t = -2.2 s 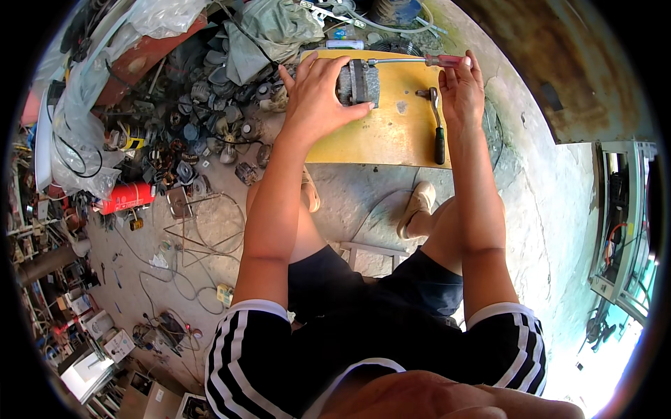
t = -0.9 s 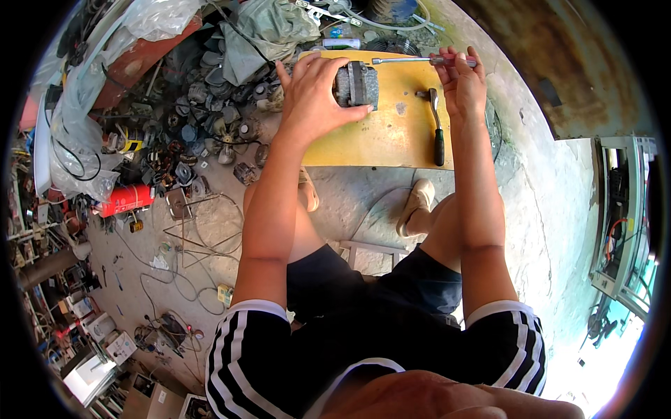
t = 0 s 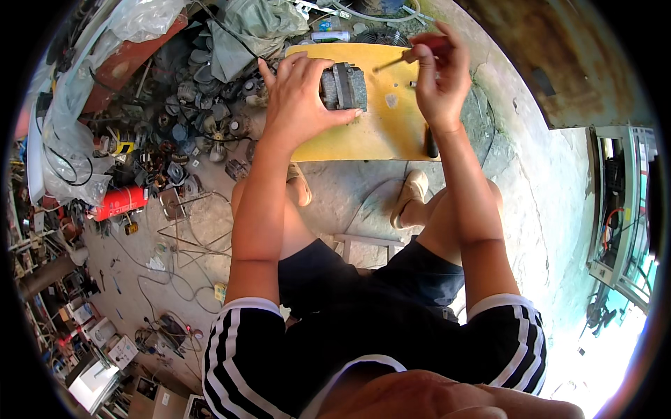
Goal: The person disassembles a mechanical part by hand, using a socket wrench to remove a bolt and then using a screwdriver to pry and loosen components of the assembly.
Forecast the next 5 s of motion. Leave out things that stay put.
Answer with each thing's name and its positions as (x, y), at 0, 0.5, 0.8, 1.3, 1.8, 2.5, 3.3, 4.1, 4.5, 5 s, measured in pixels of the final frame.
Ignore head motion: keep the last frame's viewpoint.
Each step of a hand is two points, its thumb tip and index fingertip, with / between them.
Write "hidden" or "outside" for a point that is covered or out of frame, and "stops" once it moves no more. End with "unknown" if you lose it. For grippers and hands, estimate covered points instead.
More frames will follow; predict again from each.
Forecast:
grey metal alternator: (343, 87) (342, 86) (342, 86) (344, 91) (346, 93) (346, 93) (346, 93) (348, 94) (348, 93) (340, 102)
red-handled socket screwdriver: (409, 57) (415, 55) (426, 67) (407, 103) (405, 95) (401, 81) (401, 81) (409, 105) (418, 72) (419, 63)
long thin metal bolt: hidden hidden hidden hidden (327, 70) (312, 66) hidden hidden hidden hidden
left hand: (349, 112)/(331, 65) (350, 112)/(328, 61) (352, 114)/(326, 59) (350, 108)/(327, 66) (328, 71)/(325, 65) (305, 65)/(306, 66) (304, 60)/(295, 46) (346, 128)/(345, 65) (346, 123)/(343, 62) (343, 124)/(328, 72)
right hand: (421, 45)/(434, 22) (427, 46)/(442, 28) (431, 39)/(448, 25) (400, 74)/(403, 55) (381, 82)/(369, 69) (382, 68)/(376, 59) (408, 64)/(416, 62) (391, 75)/(407, 60) (432, 39)/(422, 48) (444, 39)/(428, 42)

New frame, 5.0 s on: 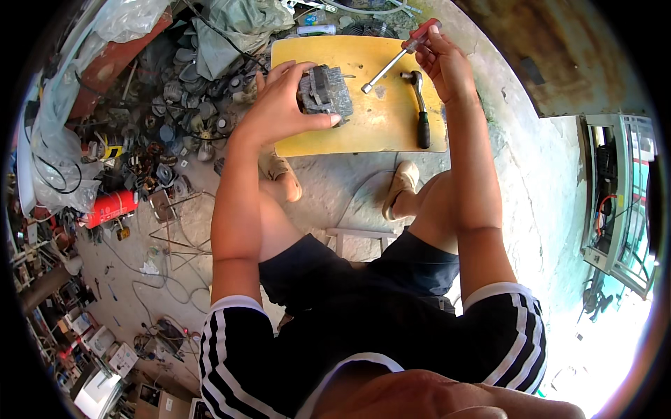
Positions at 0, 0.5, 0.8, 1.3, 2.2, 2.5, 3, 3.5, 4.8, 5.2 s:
grey metal alternator: (325, 93) (333, 80) stops
red-handled socket screwdriver: (404, 51) (399, 39) (404, 40) (394, 47) (389, 49) (388, 46) (389, 48) (393, 55) (389, 46) (389, 47)
left hand: (328, 116)/(311, 64) (337, 76)/(326, 46) (336, 106)/(327, 51) (341, 108)/(317, 55) (341, 109)/(317, 56) (340, 109)/(317, 55) (341, 109)/(318, 55) (341, 110)/(319, 54) (327, 111)/(310, 55) (329, 112)/(308, 55)
right hand: (429, 26)/(413, 30) (436, 34)/(427, 32) (442, 35)/(441, 33) (430, 38)/(431, 37) (422, 35)/(416, 50) (430, 34)/(420, 40) (436, 42)/(427, 41) (444, 45)/(431, 43) (436, 41)/(423, 40) (430, 38)/(422, 33)

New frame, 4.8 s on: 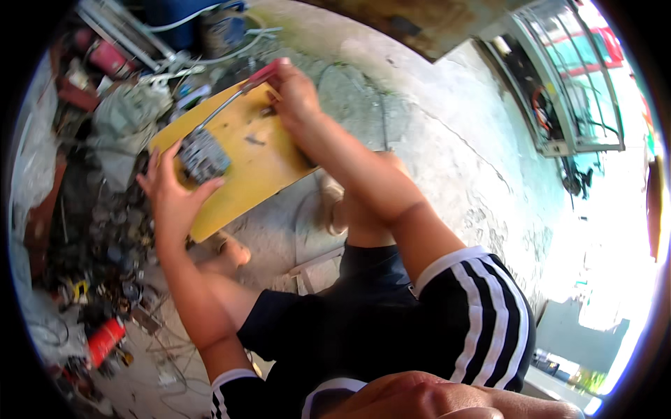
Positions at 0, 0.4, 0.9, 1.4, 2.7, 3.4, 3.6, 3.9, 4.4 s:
red-handled socket screwdriver: (240, 92) (240, 92) (243, 93) (248, 89) hidden (274, 69) (260, 77) (255, 85) (249, 87)
left hand: (217, 181)/(179, 139) (218, 181)/(177, 140) (221, 181)/(177, 139) (223, 175)/(179, 136) (383, 341)/(415, 311) (285, 173)/(266, 145) (200, 162)/(165, 138) (226, 172)/(184, 142) (223, 172)/(182, 142)
right hand: (286, 58)/(275, 64) (280, 58)/(272, 58) (286, 58)/(277, 55) (287, 58)/(279, 58) (304, 32)/(295, 33) (300, 42)/(292, 46) (301, 46)/(295, 52) (294, 48)/(291, 59) (288, 55)/(285, 54)

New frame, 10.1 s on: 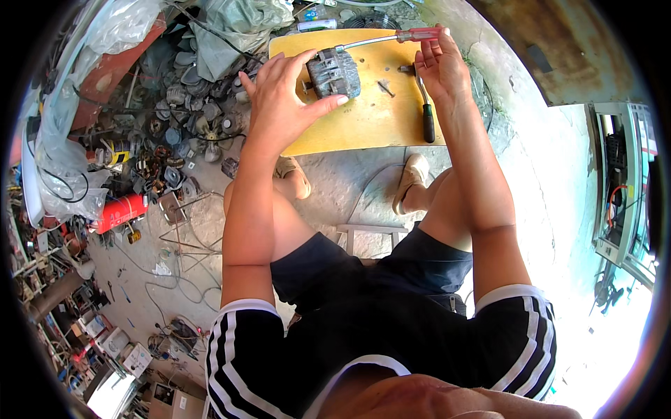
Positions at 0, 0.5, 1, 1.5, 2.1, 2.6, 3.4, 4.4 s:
right hand: (445, 36)/(434, 27) (444, 32)/(436, 26) (447, 31)/(435, 30) (446, 33)/(435, 27) (452, 29)/(439, 22) (450, 31)/(440, 22) (449, 28)/(440, 20) (448, 25)/(442, 16)

